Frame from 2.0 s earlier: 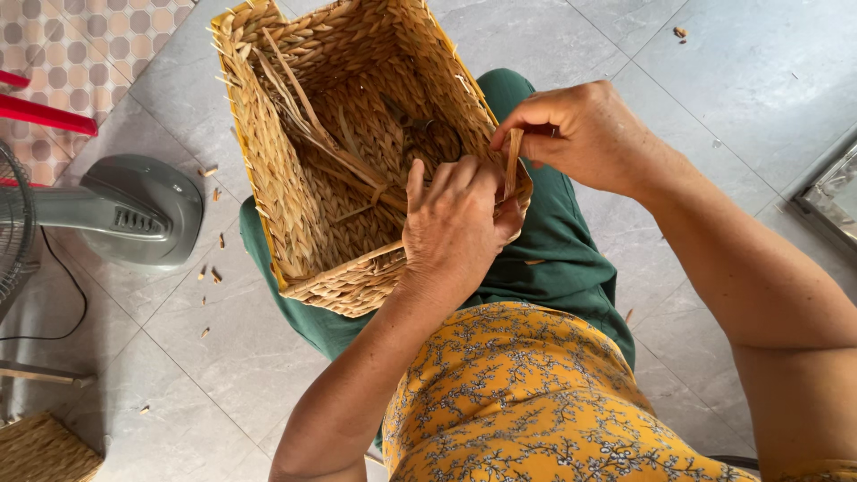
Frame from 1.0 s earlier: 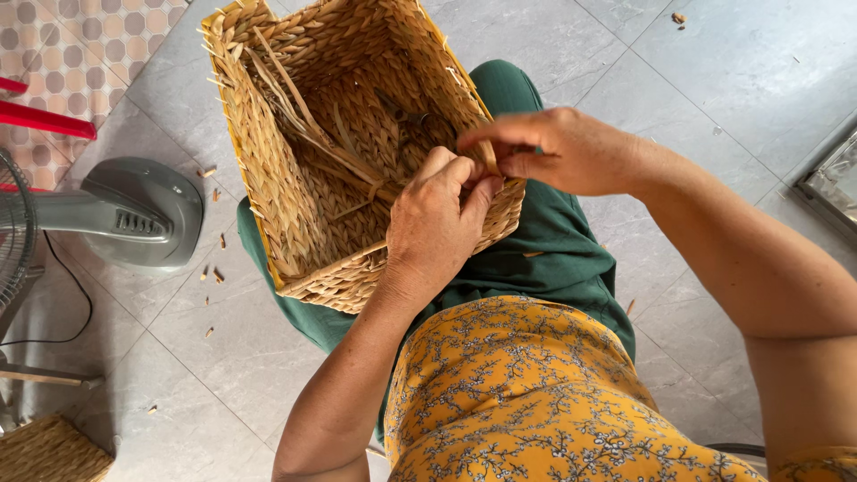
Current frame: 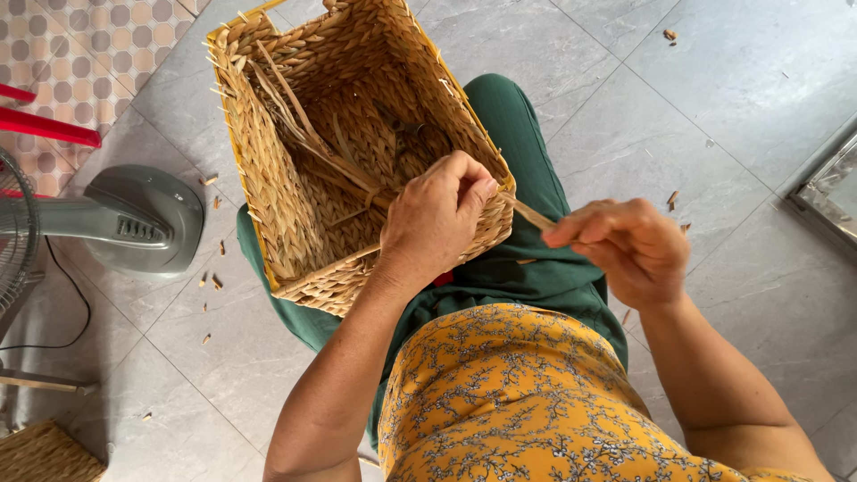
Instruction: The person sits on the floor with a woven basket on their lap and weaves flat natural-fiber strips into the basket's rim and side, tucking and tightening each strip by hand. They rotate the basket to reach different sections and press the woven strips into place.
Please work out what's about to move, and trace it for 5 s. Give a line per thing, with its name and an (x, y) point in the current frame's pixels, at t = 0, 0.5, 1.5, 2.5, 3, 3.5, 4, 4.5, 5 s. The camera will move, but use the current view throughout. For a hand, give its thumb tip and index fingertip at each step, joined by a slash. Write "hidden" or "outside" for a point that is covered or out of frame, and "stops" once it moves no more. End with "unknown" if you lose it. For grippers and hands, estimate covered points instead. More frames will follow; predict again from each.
short flat fiber strip: (532, 216) (514, 143) (508, 173) (499, 159) (499, 174) (502, 187) (539, 219) (555, 179) (529, 146)
left hand: (493, 183)/(478, 185) (511, 194)/(492, 189) (504, 201)/(474, 176) (501, 184)/(486, 189) (500, 178)/(483, 189) (503, 180)/(486, 193) (503, 180)/(482, 184) (500, 199)/(500, 186) (515, 191)/(502, 182)
right hand: (575, 239)/(585, 236) (566, 93)/(565, 94) (507, 159)/(499, 151) (526, 179)/(527, 161) (507, 193)/(519, 191) (508, 190)/(517, 192) (575, 217)/(571, 203) (555, 176)/(544, 177) (538, 120)/(523, 112)

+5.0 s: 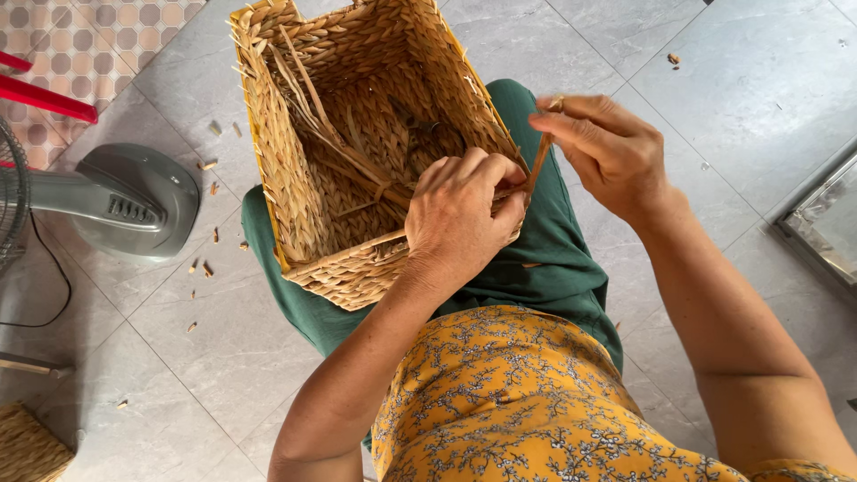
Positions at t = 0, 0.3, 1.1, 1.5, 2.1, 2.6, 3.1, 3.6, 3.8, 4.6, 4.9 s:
rectangular woven basket with yellow frame: (375, 145) (374, 147) (376, 145) (375, 147) (370, 146) (371, 147) (370, 146) (382, 142) (382, 134) (374, 184) (386, 154)
short flat fiber strip: (542, 151) (539, 163) (519, 182) (524, 183) (525, 198) (526, 213) (534, 204) (562, 167) (525, 160) stops
left hand: (524, 195)/(512, 185) (519, 197)/(503, 189) (519, 204)/(499, 187) (515, 205)/(502, 194) (520, 179)/(501, 192) (516, 182)/(493, 186) (503, 205)/(498, 190) (442, 192)/(437, 181) (430, 214)/(404, 239) (327, 239)/(319, 287) (275, 188)/(288, 232)
right hand: (553, 126)/(539, 117) (544, 141)/(532, 137) (533, 175)/(522, 186) (526, 179)/(523, 191) (524, 205)/(538, 194) (544, 223)/(551, 221) (539, 210)/(524, 209) (576, 151)/(556, 160) (510, 130)/(497, 137) (453, 46)/(468, 80) (486, 44)/(490, 85)

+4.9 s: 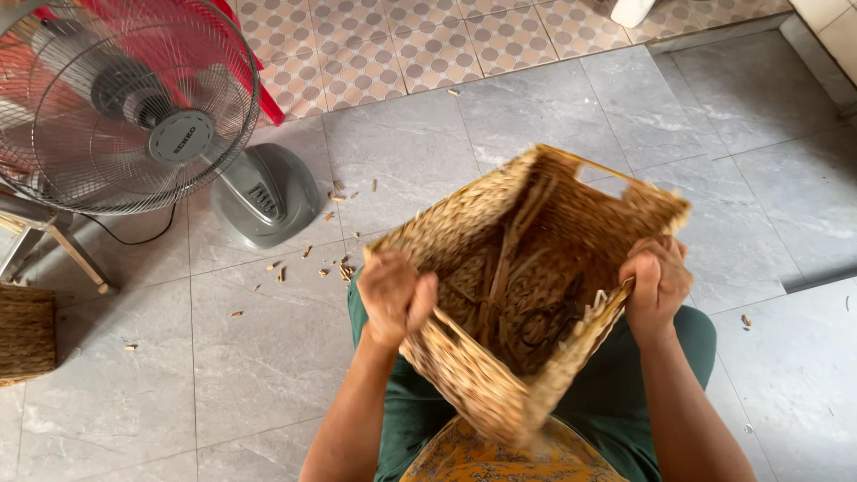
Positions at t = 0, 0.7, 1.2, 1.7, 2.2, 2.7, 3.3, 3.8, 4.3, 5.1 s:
rectangular woven basket with yellow frame: (525, 288) (546, 288) (552, 281) (560, 278) stops
short flat fiber strip: (627, 350) (627, 350) (410, 310) (431, 306) (426, 307) (427, 317) stops
left hand: (434, 268)/(415, 301) (435, 198)/(441, 213) (401, 313)/(408, 302) (423, 306)/(418, 303) (430, 316)/(422, 299) (431, 326)/(421, 306) (428, 324)/(416, 321) stops
right hand: (638, 255)/(621, 278) (549, 324)/(573, 349) (549, 315)/(550, 311) (457, 312)/(439, 288) (438, 294)/(430, 288) (443, 308)/(437, 303) (442, 317)/(432, 312) stops

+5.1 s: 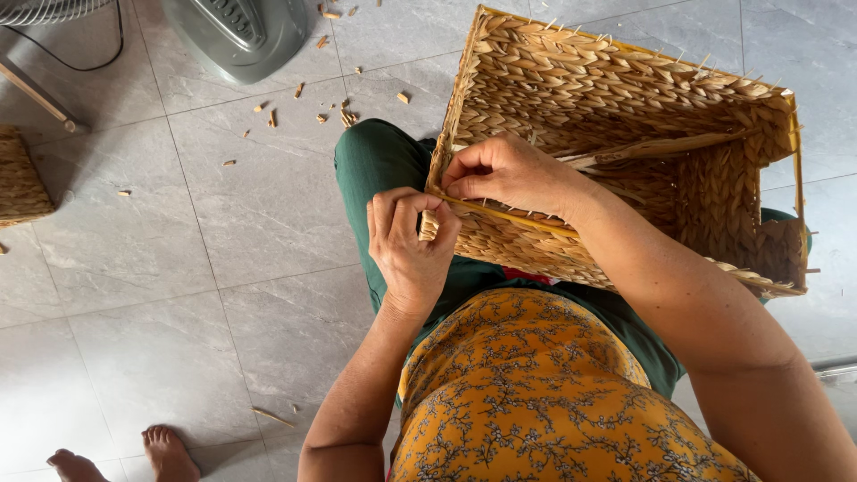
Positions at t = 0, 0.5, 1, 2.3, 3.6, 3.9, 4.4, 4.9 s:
short flat fiber strip: (439, 195) (438, 196) (441, 213) (440, 197) (446, 187) (446, 195) (445, 200) (444, 222)
left hand: (438, 204)/(430, 203) (447, 204)/(431, 204) (447, 221)/(434, 222) (431, 197)/(427, 184) (448, 202)/(439, 187) (443, 207)/(435, 188) (451, 211)/(435, 206) (447, 227)/(436, 230)
right hand: (452, 194)/(445, 190) (455, 196)/(446, 193) (457, 173)/(463, 167) (437, 226)/(438, 221) (460, 179)/(452, 175) (457, 187)/(452, 184) (457, 194)/(455, 197) (464, 181)/(459, 175)

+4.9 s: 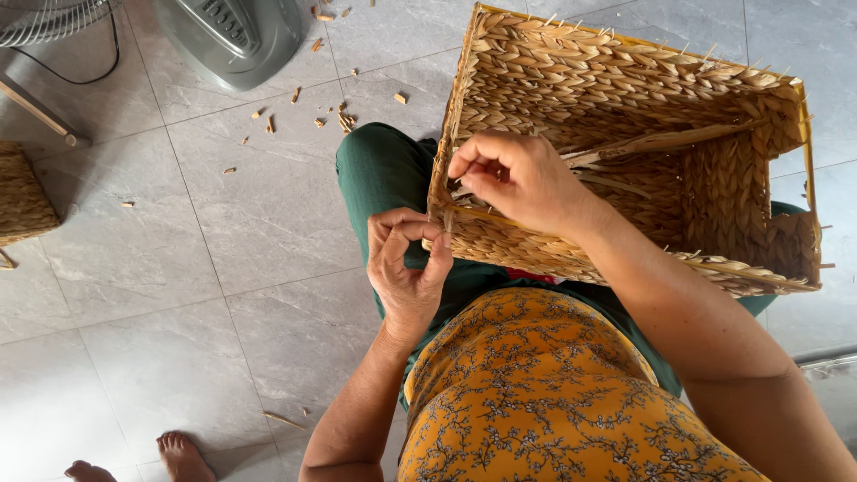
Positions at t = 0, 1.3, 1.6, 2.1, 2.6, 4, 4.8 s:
rectangular woven basket with yellow frame: (627, 157) (604, 165) (613, 165) (612, 176) stops
short flat fiber strip: (446, 225) (412, 202) (409, 201) hidden hidden hidden hidden
long flat fiber strip: hidden (609, 148) (609, 143) (662, 132) (760, 162) hidden (696, 298)
tied bundle of fiber strips: (589, 157) (536, 165) (529, 164) (558, 159) (595, 181) (523, 148) (523, 148)
left hand: (449, 230)/(438, 234) (413, 208)/(408, 202) (407, 204)/(407, 196) (522, 182)/(541, 133) (576, 197)/(573, 184) (605, 218)/(644, 192) (463, 224)/(465, 214)
right hand: (465, 183)/(460, 177) (620, 138)/(626, 112) (630, 143)/(640, 120) (665, 134)/(664, 122) (779, 156)/(840, 126) outside (571, 274)/(556, 274)

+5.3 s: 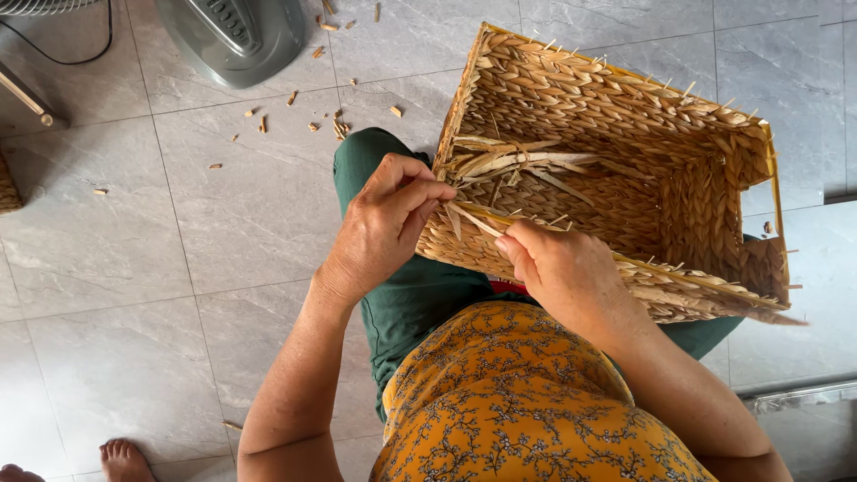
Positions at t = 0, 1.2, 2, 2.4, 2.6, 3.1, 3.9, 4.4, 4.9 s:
rectangular woven basket with yellow frame: (609, 181) (610, 183) (607, 197) (589, 183) (592, 183) (606, 182) (610, 175) stops
long flat fiber strip: (629, 284) (618, 291) (641, 99) (604, 51) (607, 64) (601, 64) (570, 44) (558, 49) (560, 59)
left hand: (440, 202)/(450, 190) (455, 204)/(451, 190) (464, 209)/(458, 197) (485, 194)/(479, 189) (488, 190)/(482, 186) (462, 197)/(457, 189) (458, 215)/(451, 194) stops
right hand: (501, 244)/(519, 249) (472, 203)/(477, 190) (628, 94)/(575, 76) outside outside outside/(618, 40) (496, 111)/(488, 121) (482, 121)/(475, 135) (474, 144)/(464, 148)

